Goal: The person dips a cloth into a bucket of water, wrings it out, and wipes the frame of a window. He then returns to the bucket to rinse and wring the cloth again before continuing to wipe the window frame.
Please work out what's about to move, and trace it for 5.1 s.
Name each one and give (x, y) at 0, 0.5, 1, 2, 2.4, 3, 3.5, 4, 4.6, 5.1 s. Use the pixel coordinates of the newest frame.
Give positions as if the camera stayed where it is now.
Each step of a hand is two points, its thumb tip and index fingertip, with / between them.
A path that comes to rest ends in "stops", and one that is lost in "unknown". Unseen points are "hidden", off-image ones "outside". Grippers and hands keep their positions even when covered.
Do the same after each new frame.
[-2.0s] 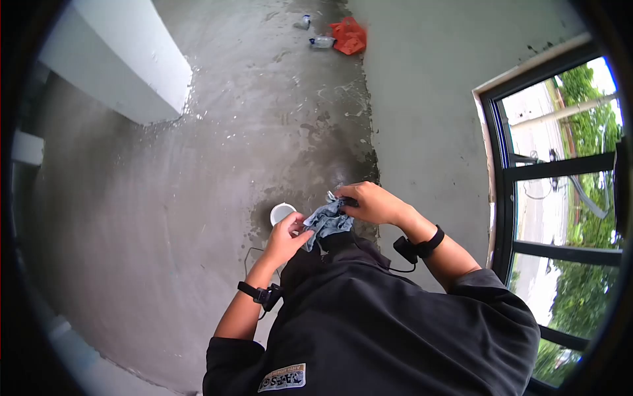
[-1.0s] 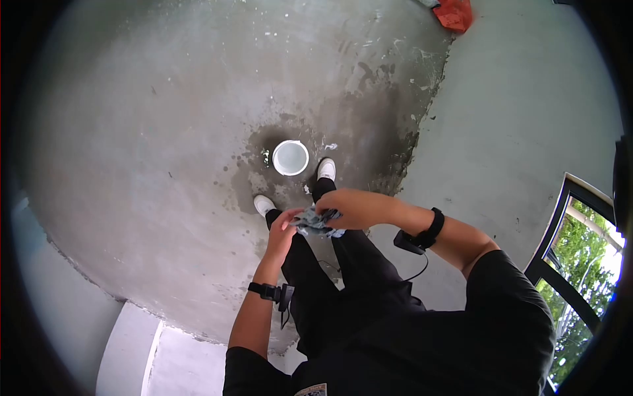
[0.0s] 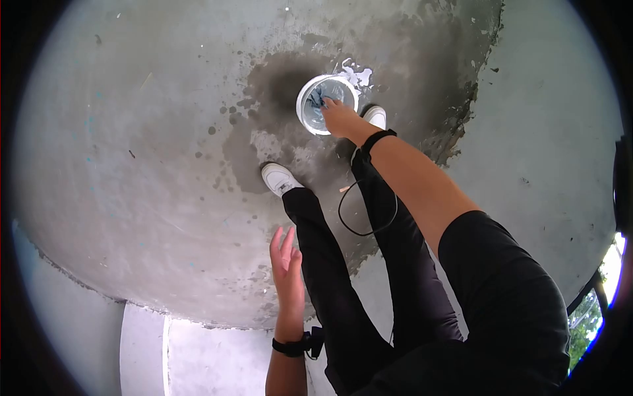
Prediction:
blue-grey cloth: (319, 99) (316, 104) (334, 113) (335, 101) (321, 105) (325, 102) (348, 122) (346, 133) (353, 124) (333, 127)
left hand: (295, 251)/(281, 227) (307, 250)/(298, 226) (324, 221)/(328, 204) (353, 188)/(353, 181) (366, 187)/(365, 178) (357, 201)/(356, 192) (333, 172)/(332, 160) (317, 132)/(310, 116) (330, 126)/(346, 117) (311, 134)/(320, 123)
right hand: (329, 119)/(325, 111) (329, 119)/(324, 112) (351, 132)/(349, 126) (346, 109)/(342, 98) (339, 113)/(333, 116) (330, 116)/(333, 118) (380, 123)/(362, 127) (386, 150)/(369, 152) (387, 150)/(377, 149) (351, 129)/(344, 108)

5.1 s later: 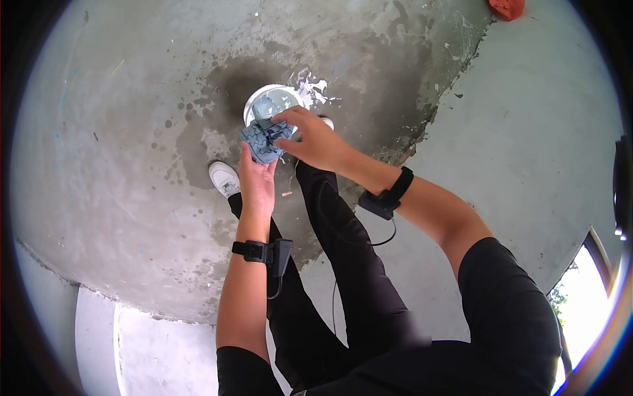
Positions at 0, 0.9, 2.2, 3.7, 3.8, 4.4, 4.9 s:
blue-grey cloth: (265, 139) (260, 129) (271, 133) (275, 92) (264, 100) (260, 103) (276, 110)
left hand: (245, 143)/(257, 132) (254, 137)/(257, 125) (270, 141)/(267, 134) (239, 98)/(263, 87) (243, 96)/(266, 84) (247, 106)/(253, 95) (252, 116)/(266, 111)
right hand: (280, 142)/(276, 122) (264, 135)/(260, 112) (276, 133)/(277, 120) (299, 120)/(286, 94) (291, 132)/(272, 110) (279, 106)/(278, 107) (289, 107)/(285, 97)

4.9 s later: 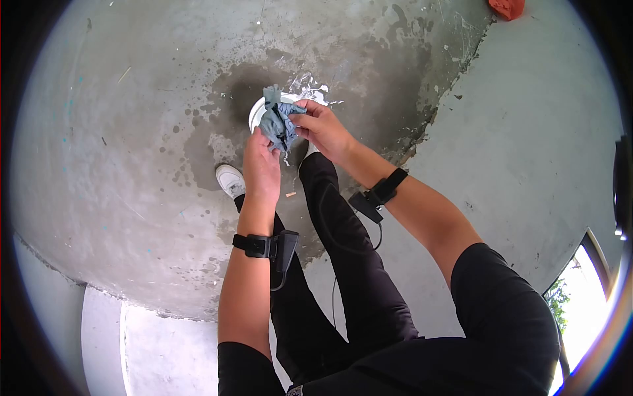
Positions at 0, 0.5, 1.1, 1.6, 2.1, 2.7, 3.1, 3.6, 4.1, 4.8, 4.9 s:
blue-grey cloth: (279, 121) (285, 130) (280, 143) (280, 137) (284, 138) (269, 155) outside hidden outside (446, 356) (435, 367)
left hand: (257, 127)/(269, 121) (275, 137)/(271, 119) (263, 125)/(273, 120) (266, 120)/(288, 130) (269, 119)/(286, 131) (240, 139)/(267, 130) unknown
right hand: (290, 118)/(287, 108) (291, 131)/(280, 106) (286, 147)/(279, 130) (272, 125)/(285, 125) (275, 125)/(286, 126) (419, 141)/(419, 109) (506, 215)/(517, 195) (485, 290)/(492, 279) (385, 343)/(387, 336) outside outside

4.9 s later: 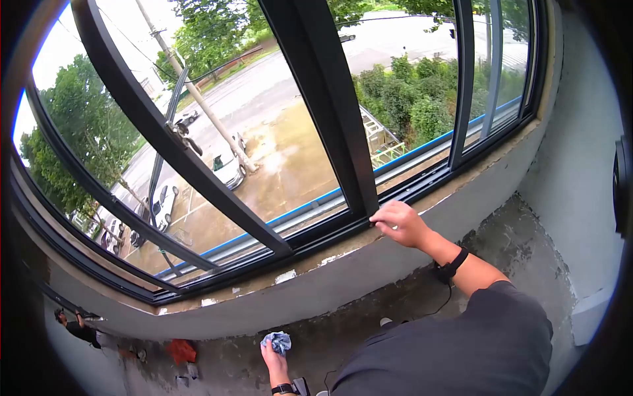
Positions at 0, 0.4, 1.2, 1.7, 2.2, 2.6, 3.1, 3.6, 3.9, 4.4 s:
blue-grey cloth: (279, 343) (294, 325) (369, 321) (489, 242) (499, 189) (487, 161) (492, 145) (490, 138) (476, 138) (466, 150)
left hand: (266, 338)/(271, 335) (287, 320)/(288, 317) (363, 318)/(361, 313) (478, 245)/(477, 239) (492, 198)/(489, 188) (482, 169)/(480, 159) (482, 161)/(466, 149) (488, 148)/(486, 145) (476, 145)/(470, 138) (472, 178)/(472, 156)
right hand: (379, 225)/(375, 220) (361, 185)/(367, 149) (392, 304)/(384, 288) (497, 245)/(489, 233) (512, 186)/(507, 178) (497, 163)/(497, 157) (504, 143)/(505, 135) (504, 140)/(503, 136) (487, 147)/(483, 143) (477, 164)/(472, 156)

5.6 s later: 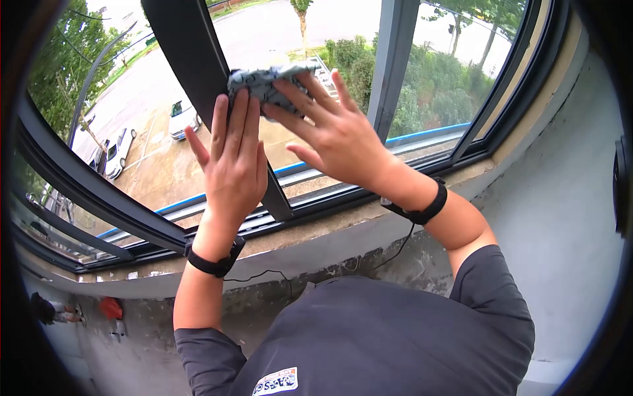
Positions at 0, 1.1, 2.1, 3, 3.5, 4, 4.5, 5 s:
blue-grey cloth: (265, 85) (429, 159) (376, 152) (307, 201) (387, 164) (444, 155) (461, 118) (372, 106)
left hand: (254, 145)/(252, 102) (414, 194)/(426, 165) (367, 194)/(367, 161) (316, 239)/(302, 209) (382, 204)/(384, 172) (438, 181)/(444, 160) (458, 153)/(461, 124) (383, 158)/(365, 119)
right hand: (289, 147)/(267, 108) (418, 190)/(422, 167) (366, 195)/(367, 165) (326, 229)/(311, 207) (390, 197)/(387, 175) (433, 185)/(438, 164) (451, 150)/(454, 127) (383, 156)/(371, 125)

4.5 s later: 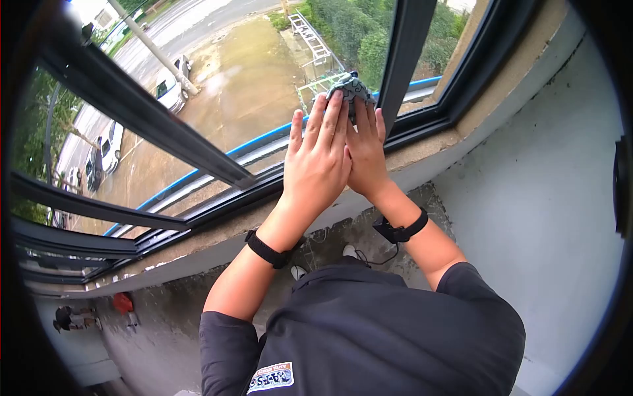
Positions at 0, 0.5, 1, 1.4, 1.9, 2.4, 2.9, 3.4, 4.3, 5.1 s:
blue-grey cloth: (350, 92) (157, 146) (122, 192) (187, 215) (225, 196) (353, 142) (377, 97) (327, 1) (48, 186) (197, 211)
left hand: (341, 151)/(340, 104) (183, 201)/(148, 169) (145, 235)/(121, 212) (203, 244)/(185, 224) (238, 233)/(220, 206) (357, 190)/(345, 152) (387, 156)/(375, 107) (364, 106)/(317, 21) (75, 236)/(56, 201) (211, 236)/(196, 219)
right hand: (338, 143)/(340, 108) (193, 192)/(164, 166) (160, 221)/(135, 202) (212, 240)/(193, 220) (249, 226)/(230, 205) (336, 182)/(342, 151) (343, 151)/(358, 107) (289, 83)/(305, 24) (88, 221)/(60, 193) (221, 234)/(202, 215)

